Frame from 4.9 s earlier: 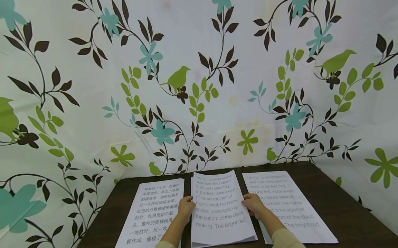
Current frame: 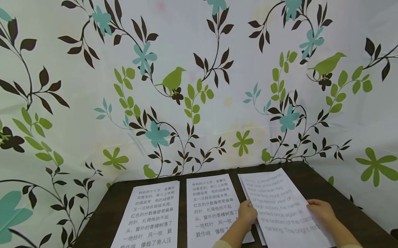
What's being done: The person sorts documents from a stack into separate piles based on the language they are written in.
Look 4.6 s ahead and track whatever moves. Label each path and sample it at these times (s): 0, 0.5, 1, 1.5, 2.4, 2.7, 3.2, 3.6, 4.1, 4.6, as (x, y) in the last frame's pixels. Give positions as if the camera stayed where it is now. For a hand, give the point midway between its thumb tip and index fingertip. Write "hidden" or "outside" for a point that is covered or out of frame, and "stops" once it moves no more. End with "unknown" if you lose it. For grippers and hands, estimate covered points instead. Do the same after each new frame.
left hand: (255, 209) (253, 209) (251, 209) (248, 205) (226, 195) (216, 193) (200, 195) (189, 198) (182, 203) (182, 206)

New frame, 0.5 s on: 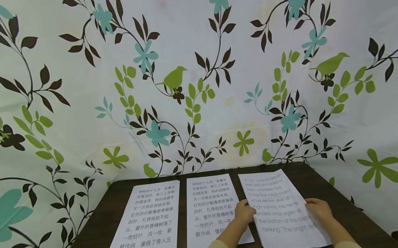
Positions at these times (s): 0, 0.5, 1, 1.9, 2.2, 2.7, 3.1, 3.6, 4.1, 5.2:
left hand: (253, 209) (252, 209) (248, 206) (226, 196) (217, 193) (200, 195) (190, 198) (182, 202) (182, 206) (186, 209)
right hand: (309, 207) (310, 203) (314, 199) (293, 182) (280, 179) (264, 182) (258, 186) (249, 195) (243, 202) (239, 205)

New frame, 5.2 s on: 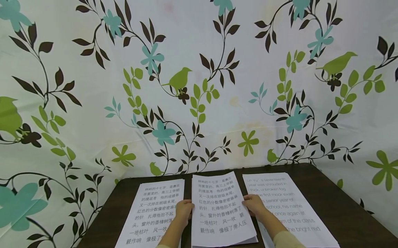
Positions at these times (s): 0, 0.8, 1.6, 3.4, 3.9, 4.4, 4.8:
white sheet with Chinese text: (220, 207) (218, 204) (207, 198) (161, 201) (152, 205) (150, 210) (152, 213)
left hand: (190, 207) (189, 207) (177, 201) unknown
right hand: (243, 204) (243, 206) (232, 199) (186, 201) (176, 206) (174, 213) (173, 217)

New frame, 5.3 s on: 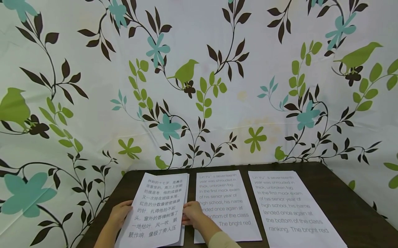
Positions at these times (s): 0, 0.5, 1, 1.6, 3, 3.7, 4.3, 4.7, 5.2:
left hand: (127, 208) (126, 204) (129, 194) (138, 189) (176, 188) (186, 192) (189, 196) (191, 197) (193, 202)
right hand: (179, 213) (184, 210) (195, 202) (208, 195) (238, 191) (249, 194) (250, 201) (249, 201) (247, 205)

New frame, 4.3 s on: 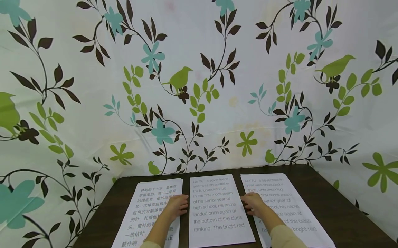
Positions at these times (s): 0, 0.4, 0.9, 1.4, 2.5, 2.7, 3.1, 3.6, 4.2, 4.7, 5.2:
white sheet with English text: (218, 207) (218, 207) (215, 209) (212, 210) (229, 197) (234, 194) (247, 192) (263, 193) (276, 196) (283, 200) (285, 204)
left hand: (183, 200) (185, 201) (188, 206) (186, 209) (200, 193) (206, 191) (217, 188) (233, 190) (247, 192) (253, 195) (256, 201)
right hand: (243, 202) (242, 202) (240, 207) (235, 209) (253, 190) (259, 188) (272, 187) (289, 187) (305, 189) (310, 192) unknown

